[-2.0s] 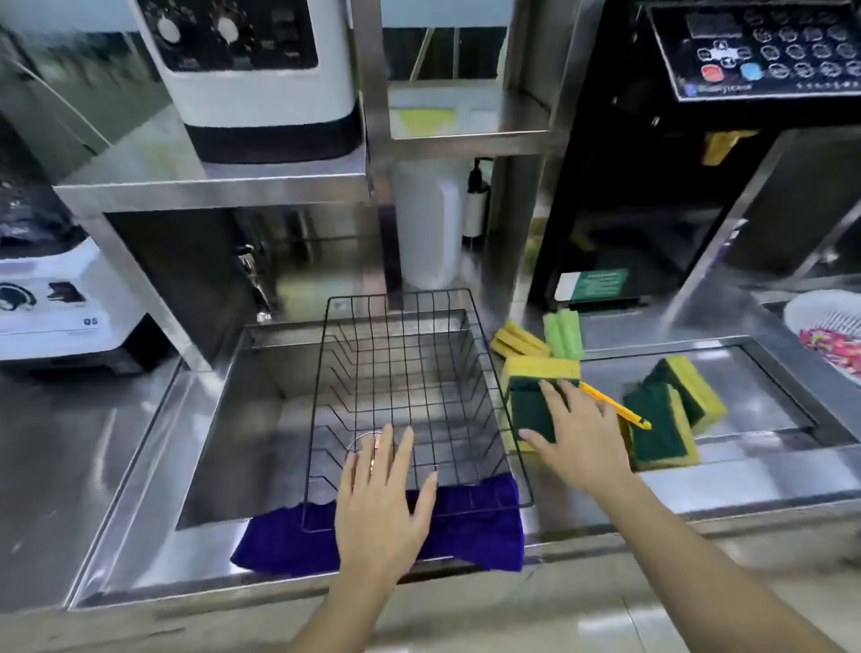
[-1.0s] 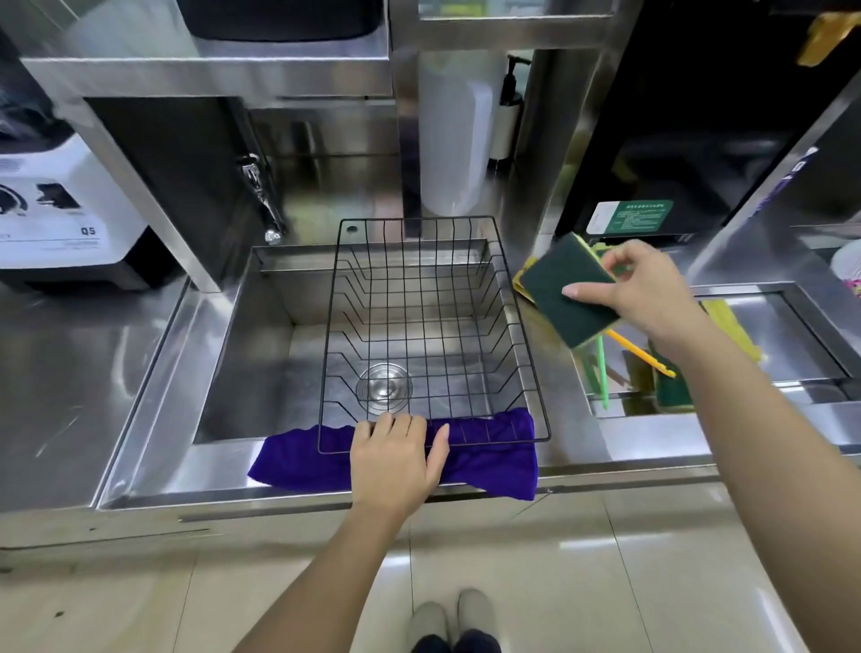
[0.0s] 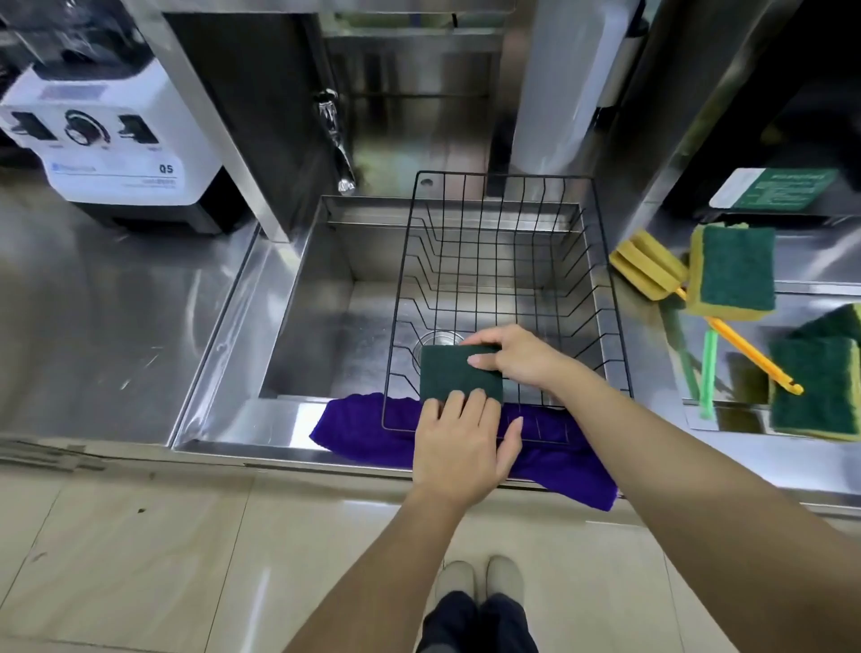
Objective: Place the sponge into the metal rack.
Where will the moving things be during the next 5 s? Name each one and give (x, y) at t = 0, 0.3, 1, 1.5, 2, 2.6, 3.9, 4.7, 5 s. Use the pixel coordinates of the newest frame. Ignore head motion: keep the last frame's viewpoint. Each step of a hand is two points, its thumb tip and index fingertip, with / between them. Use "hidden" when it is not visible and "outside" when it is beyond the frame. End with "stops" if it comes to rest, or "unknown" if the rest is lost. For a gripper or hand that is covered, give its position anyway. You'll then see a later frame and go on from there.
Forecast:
green and yellow sponge: (815, 386) (815, 386) (823, 378) outside (615, 257) (471, 303) (464, 320) stops
green and yellow sponge: (733, 271) (733, 271) (733, 271) (733, 271) (733, 271) (733, 271) (743, 264) (759, 195) (608, 224)
left hand: (510, 406)/(480, 413) (508, 403)/(476, 411) (609, 429)/(559, 426) (630, 425)/(564, 426) (538, 409)/(490, 407) (530, 410)/(490, 407) (598, 415)/(550, 414) (566, 398)/(518, 412) (540, 396)/(500, 410)
right hand: (469, 356)/(456, 344) (490, 349)/(489, 329) (796, 409)/outside outside (634, 270)/(682, 235) (498, 300)/(515, 282) (731, 275)/(799, 266) (767, 216)/(797, 208) (632, 229)/(651, 214)

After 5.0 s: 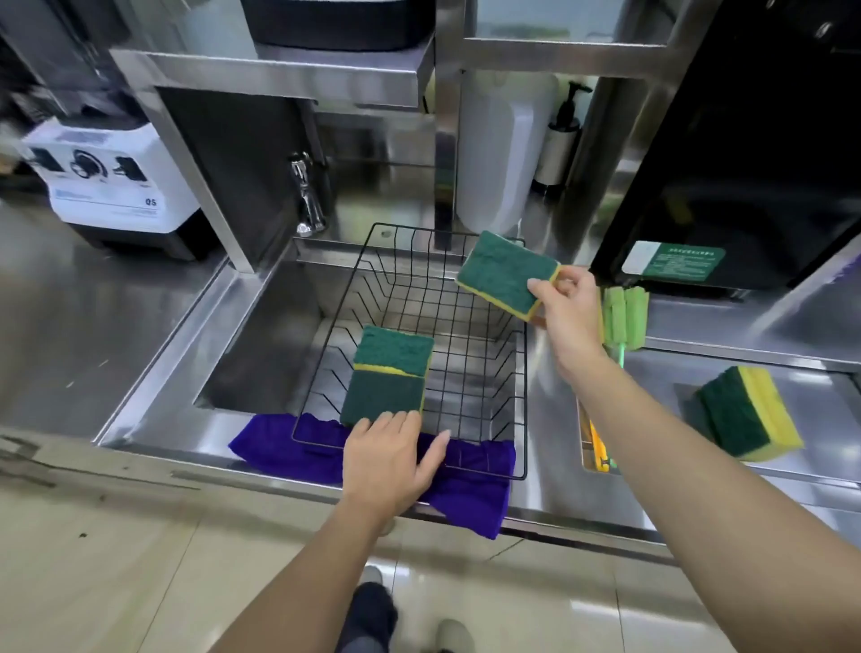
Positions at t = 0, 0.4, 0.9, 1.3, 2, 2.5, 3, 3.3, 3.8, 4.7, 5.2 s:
green and yellow sponge: (507, 275) (440, 285) (402, 312) stops
green and yellow sponge: (748, 412) (748, 412) (748, 412) (748, 412) (748, 412) (756, 348) (558, 280) (483, 268) (427, 264) (423, 280) (410, 274)
left hand: (441, 423)/(409, 436) (438, 422)/(409, 438) (436, 421)/(411, 435) (434, 422)/(409, 436) (507, 436)/(476, 453) (515, 435)/(477, 450) (442, 423)/(407, 436) (433, 420)/(404, 433) stops
right hand: (530, 281)/(551, 271) (467, 280)/(480, 281) (424, 312)/(437, 304) (433, 293)/(455, 290) (704, 358)/(747, 340) (759, 359)/(800, 348) (567, 274)/(601, 259) (495, 267)/(510, 281) (448, 254)/(453, 258) (440, 272)/(438, 273) (426, 259)/(440, 259)

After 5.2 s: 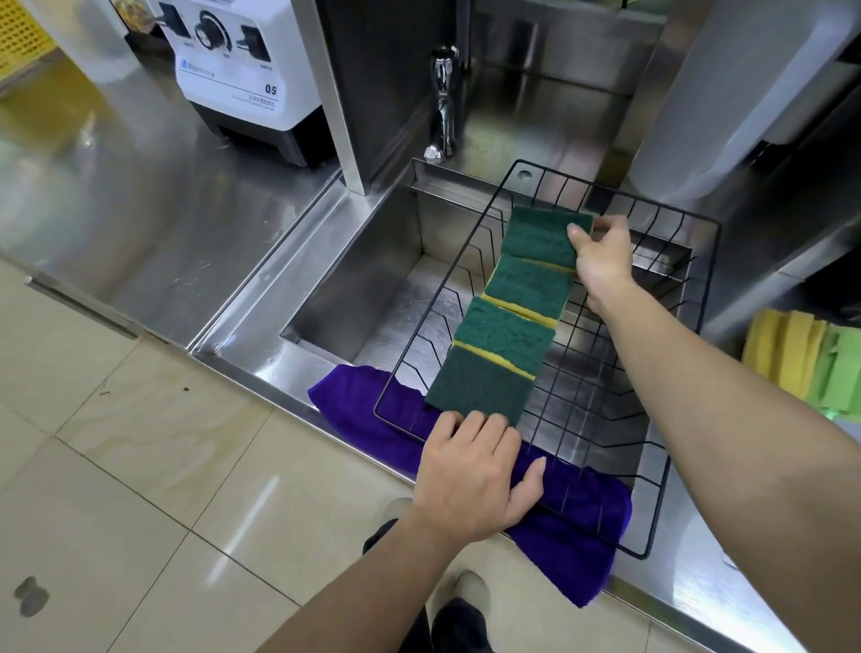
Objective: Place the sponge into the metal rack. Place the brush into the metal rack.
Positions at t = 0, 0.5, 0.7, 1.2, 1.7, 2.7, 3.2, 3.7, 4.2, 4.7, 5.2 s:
yellow sponge brush with orange handle: (783, 354) (783, 354) (783, 354) (783, 354) (741, 421) (572, 341) (569, 353) stops
light green sponge brush: (839, 377) (839, 377) (839, 377) (839, 377) (839, 377) (839, 377) (839, 377) (839, 377) outside (690, 325) (603, 372)
left hand: (537, 443)/(499, 441) (535, 443)/(499, 441) (534, 442)/(499, 441) (530, 438)/(495, 444) (569, 465)/(518, 457) (571, 468)/(531, 468) stops
right hand: (572, 222)/(587, 223) (564, 255)/(587, 247) (579, 265)/(590, 252) (804, 320)/(801, 307) (766, 437)/(786, 410) (562, 351)/(568, 343) (588, 322)/(584, 308) (794, 411)/outside (834, 400)/(817, 413) (669, 306)/(662, 326) (603, 361)/(601, 373)

